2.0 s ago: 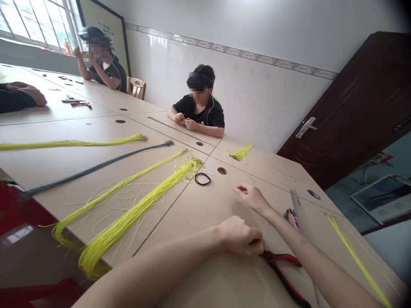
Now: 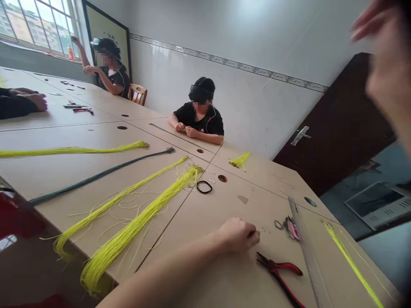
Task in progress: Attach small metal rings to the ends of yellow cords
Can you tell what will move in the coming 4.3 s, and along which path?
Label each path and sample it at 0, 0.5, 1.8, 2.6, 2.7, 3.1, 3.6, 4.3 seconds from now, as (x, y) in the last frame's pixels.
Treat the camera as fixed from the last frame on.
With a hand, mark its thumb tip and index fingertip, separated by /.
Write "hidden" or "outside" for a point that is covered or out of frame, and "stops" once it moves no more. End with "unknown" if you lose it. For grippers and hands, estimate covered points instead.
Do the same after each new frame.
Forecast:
single yellow cord: hidden outside (277, 296) (274, 297) (274, 296) (274, 297) (275, 297) (276, 298)
left hand: (260, 238)/(251, 240) (263, 223)/(258, 233) (284, 269)/(281, 276) (282, 270)/(278, 276) (281, 270)/(278, 276) (279, 270)/(278, 275) (281, 267)/(280, 275) (284, 267)/(280, 275)

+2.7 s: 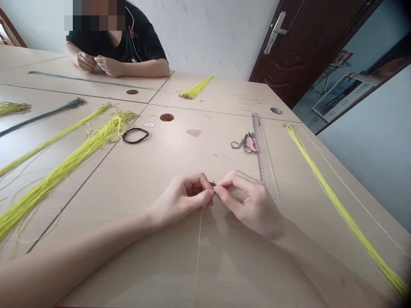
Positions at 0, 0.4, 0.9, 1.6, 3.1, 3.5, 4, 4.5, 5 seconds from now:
red-handled pliers: (226, 190) (226, 190) (226, 190) (226, 190) (230, 181) (230, 181) (232, 182) (227, 190) (244, 175)
single yellow cord: (200, 224) (200, 225) (202, 224) (202, 226) (197, 217) (198, 217) (187, 221) (193, 229) (190, 234)
small metal ring clasp: (214, 187) (214, 189) (214, 187) (215, 186) (208, 177) (208, 176) (208, 193) (207, 213) (207, 238)
left hand: (215, 193)/(211, 200) (213, 194)/(211, 200) (215, 191)/(214, 198) (217, 190)/(213, 199) (210, 181)/(206, 187) (210, 179)/(205, 186) (195, 190)/(194, 202) (199, 199)/(197, 211) (208, 197)/(199, 209)
right hand: (219, 189)/(219, 198) (220, 190)/(219, 198) (219, 188)/(220, 196) (230, 185)/(230, 188) (231, 182)/(228, 177) (231, 183)/(228, 179) (228, 190)/(229, 188) (224, 198)/(224, 196) (235, 182)/(243, 184)

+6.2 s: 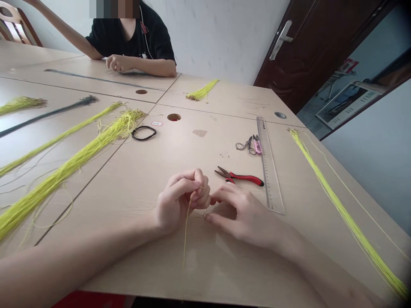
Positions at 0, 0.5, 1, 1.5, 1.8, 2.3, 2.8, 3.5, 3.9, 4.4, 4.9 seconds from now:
single yellow cord: (186, 224) (197, 214) (199, 217) (218, 218) (220, 220) (218, 220) (217, 225) (220, 231) (219, 232) (219, 231) (215, 229)
small metal ring clasp: (205, 216) (210, 200) (228, 180) (221, 187) (222, 186) (222, 184) (223, 192) (221, 194) (222, 195) (225, 195) (223, 192)
left hand: (202, 185)/(192, 196) (205, 186)/(207, 183) (221, 206)/(229, 212) (221, 186)/(227, 189) (223, 185)/(226, 191) (224, 188)/(220, 201) (226, 195)/(218, 206) (227, 200)/(218, 209) (229, 202)/(218, 212) (231, 201)/(226, 210) (227, 198)/(221, 205)
right hand: (208, 216)/(206, 208) (216, 199)/(213, 203) (237, 191)/(229, 187) (231, 195)/(223, 190) (232, 195)/(223, 190) (229, 192)/(223, 187) (226, 196)/(224, 198) (225, 196)/(222, 201) (226, 199)/(229, 204) (228, 194)/(232, 201) (229, 195)/(229, 200)

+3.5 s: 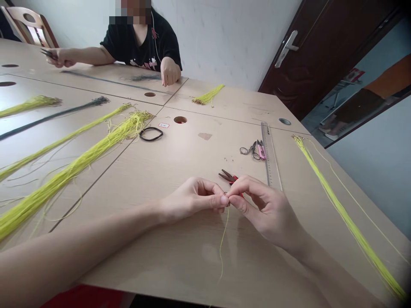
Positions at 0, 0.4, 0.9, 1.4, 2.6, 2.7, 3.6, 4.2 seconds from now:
left hand: (232, 202)/(222, 211) (234, 204)/(222, 213) (235, 204)/(231, 212) (232, 200)/(225, 207) (233, 204)/(222, 212) stops
right hand: (230, 199)/(227, 203) (230, 201)/(233, 206) (233, 197)/(237, 203) (234, 197)/(234, 202) (232, 203)/(235, 208) (232, 202)/(236, 207) (235, 198)/(232, 202) (234, 199)/(233, 205)

